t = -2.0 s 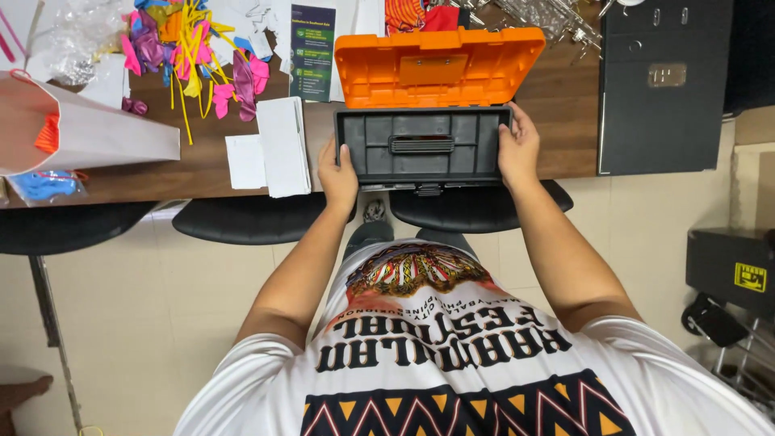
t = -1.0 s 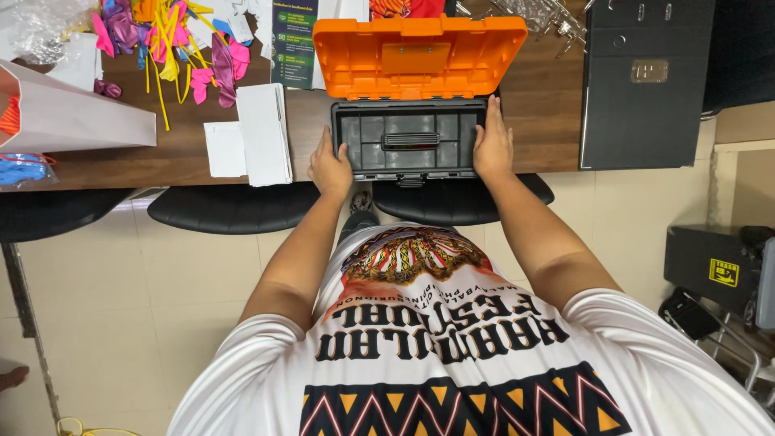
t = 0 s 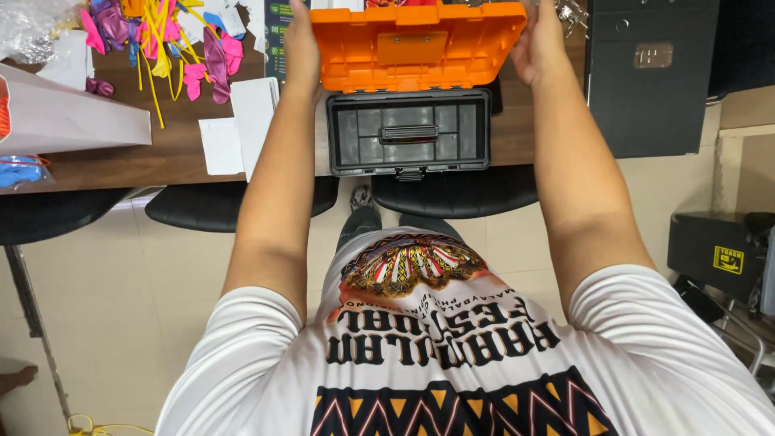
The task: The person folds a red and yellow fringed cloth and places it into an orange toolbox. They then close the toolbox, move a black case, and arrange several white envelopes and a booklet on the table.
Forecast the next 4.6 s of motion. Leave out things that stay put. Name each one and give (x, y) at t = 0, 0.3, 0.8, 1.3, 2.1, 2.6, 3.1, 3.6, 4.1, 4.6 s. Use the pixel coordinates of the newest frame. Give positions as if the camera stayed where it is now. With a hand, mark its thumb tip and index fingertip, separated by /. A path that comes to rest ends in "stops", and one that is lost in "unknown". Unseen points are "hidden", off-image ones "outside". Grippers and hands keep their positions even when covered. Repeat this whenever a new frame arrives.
orange and black toolbox: (411, 105) (408, 107) (409, 116) (407, 109) (404, 125) (401, 123) (399, 114) stops
left hand: (291, 7)/(303, 0) (301, 55)/(303, 39) (320, 128)/(313, 105) (309, 77)/(301, 58) (331, 161)/(315, 140) (336, 167)/(316, 146) (377, 176)/(367, 166) (395, 170)/(387, 163) (395, 172)/(394, 161) (390, 143)/(397, 164)
right hand: outside (530, 27)/(511, 18) (510, 104)/(503, 87) (514, 56)/(507, 41) (483, 135)/(492, 113) (465, 136)/(485, 107) (453, 166)/(447, 165) (408, 174)/(410, 162) (408, 169)/(404, 158) (415, 138)/(404, 163)

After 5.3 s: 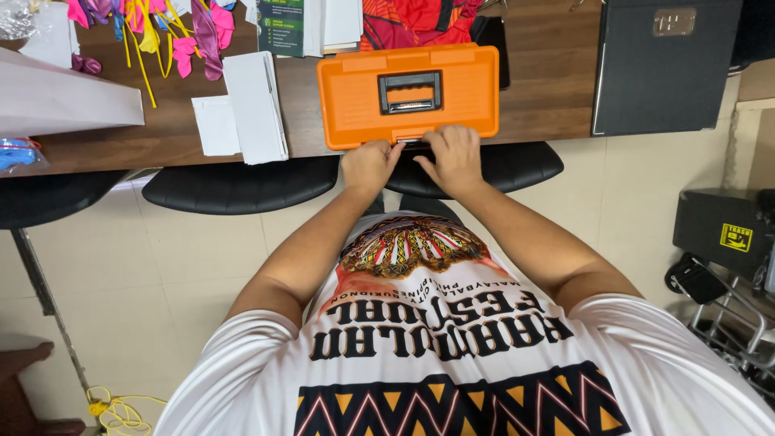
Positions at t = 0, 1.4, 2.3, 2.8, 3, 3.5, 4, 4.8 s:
orange and black toolbox: (409, 97) (407, 98) (390, 106) (438, 94) (503, 83) (570, 52) (558, 57) (547, 36)
left hand: (402, 146)/(386, 157) (329, 111)/(330, 101) (298, 121)/(315, 112) (332, 72)/(350, 69) (411, 33)/(424, 35) outside outside outside
right hand: (418, 161)/(425, 142) (482, 92)/(496, 74) (479, 89)/(463, 82) (516, 128)/(508, 116) (562, 138)/(552, 131) (597, 137)/(579, 136) (570, 133)/(554, 135) (538, 119)/(534, 116)

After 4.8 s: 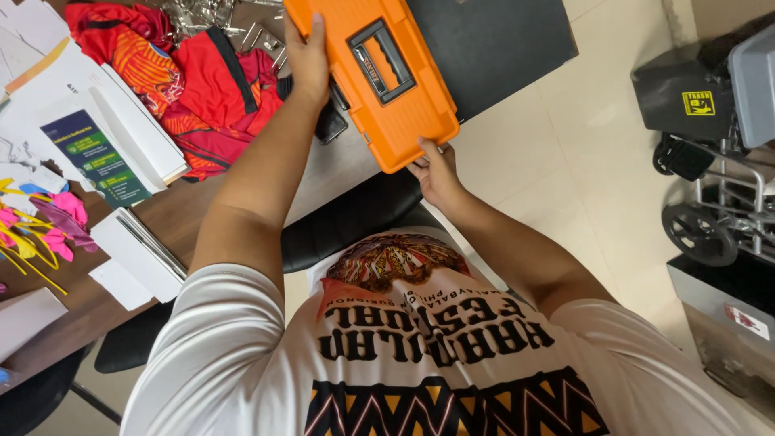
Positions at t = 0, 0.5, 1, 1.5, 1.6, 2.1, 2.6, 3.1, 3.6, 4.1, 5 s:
orange and black toolbox: (378, 70) (389, 97) stops
black smartphone: (328, 122) (328, 122) (319, 130) (324, 122) (324, 121) (328, 118) (336, 110) (339, 112) (340, 112) (340, 115) (347, 138)
left hand: (313, 14)/(286, 1) (300, 129)/(296, 124) (316, 135)/(305, 130) (324, 125)/(314, 123) (326, 116)/(326, 116) (341, 114)/(327, 105) (347, 111)/(337, 108) (359, 127)/(335, 119) (364, 123)/(336, 121) (364, 131)/(328, 130) (382, 140)/(355, 119)
right hand: (422, 138)/(420, 133) (459, 117)/(489, 91) (459, 102)/(479, 80) (456, 101)/(475, 79) (456, 101)/(474, 79) (456, 100)/(474, 79) (454, 100)/(471, 79) (453, 97)/(472, 78) (456, 98)/(474, 78) (456, 96)/(474, 76) (446, 86)/(442, 68)

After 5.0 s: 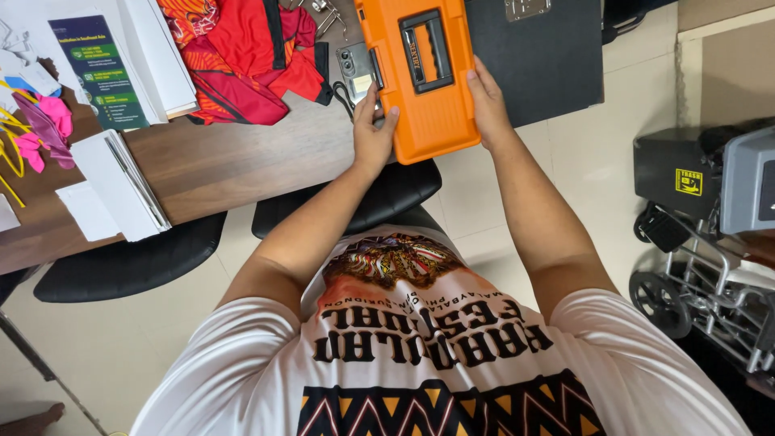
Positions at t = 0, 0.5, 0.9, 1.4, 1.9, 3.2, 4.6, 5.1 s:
orange and black toolbox: (420, 58) (422, 57) (332, 106) stops
left hand: (395, 111)/(373, 83) (390, 111)/(376, 82) (349, 146)/(337, 117) (368, 163)/(363, 136) (433, 148)/(429, 126) outside outside outside
right hand: (471, 72)/(469, 55) (471, 69)/(467, 52) (439, 119)/(452, 91) (454, 161)/(459, 131) (536, 128)/(541, 95) outside outside outside

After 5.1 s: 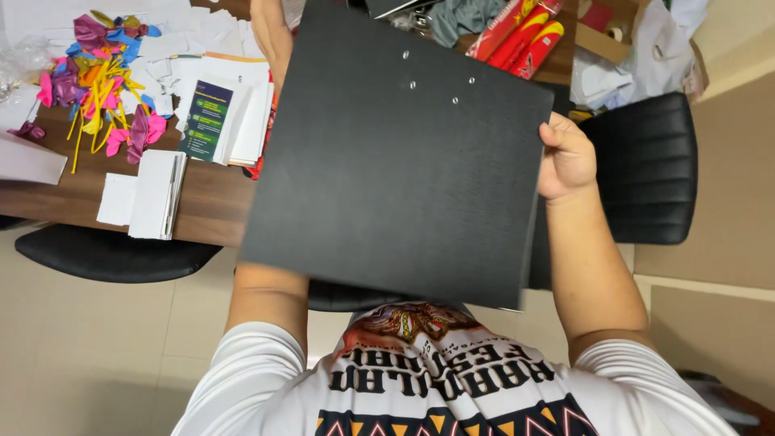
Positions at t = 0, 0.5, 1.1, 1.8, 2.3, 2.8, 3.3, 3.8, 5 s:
black binder cover: (400, 157) (468, 160) (458, 215) (455, 227) (495, 234) (490, 235) (494, 230) (509, 217) (491, 202)
red and yellow tube: (536, 51) (536, 51) (536, 51) (536, 51) (536, 51) (536, 51) (536, 51) (536, 51) (397, 53)
red and yellow tube: (518, 40) (518, 40) (518, 40) (518, 40) (518, 40) (518, 40) (518, 40) (518, 40) (367, 48)
left hand: (325, 40)/(312, 6) (407, 104)/(380, 94) (359, 169)/(373, 155) (382, 217)/(388, 217) (412, 236)/(416, 234) (414, 244)/(418, 251) (415, 234)/(423, 238) (412, 139)/(417, 146) (376, 76)/(384, 78)
right hand: (547, 125)/(521, 106) (592, 165)/(581, 147) (566, 180)/(548, 160) (541, 209)/(530, 199) (578, 226)/(567, 218) (571, 224)/(558, 217) (573, 221)/(561, 215) (584, 221)/(574, 216) (565, 197)/(557, 194)

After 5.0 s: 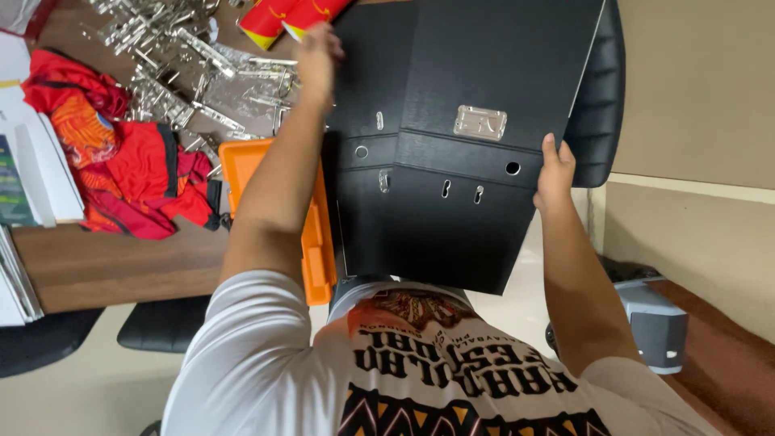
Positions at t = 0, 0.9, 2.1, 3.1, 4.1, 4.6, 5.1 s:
black binder cover: (470, 157) (428, 154) (421, 145) (410, 143) (401, 145) (400, 145) (414, 158)
left hand: (309, 27)/(320, 27) (392, 194)/(371, 180) (386, 195)/(355, 186) (375, 230)/(355, 219) (368, 231)/(342, 221) (365, 231)/(337, 224) (405, 257)/(406, 240)
right hand: (550, 135)/(540, 131) (492, 117)/(484, 120) (489, 175)/(495, 155) (471, 215)/(471, 195) (463, 210)/(463, 196) (461, 211)/(464, 196) (449, 208)/(448, 186)

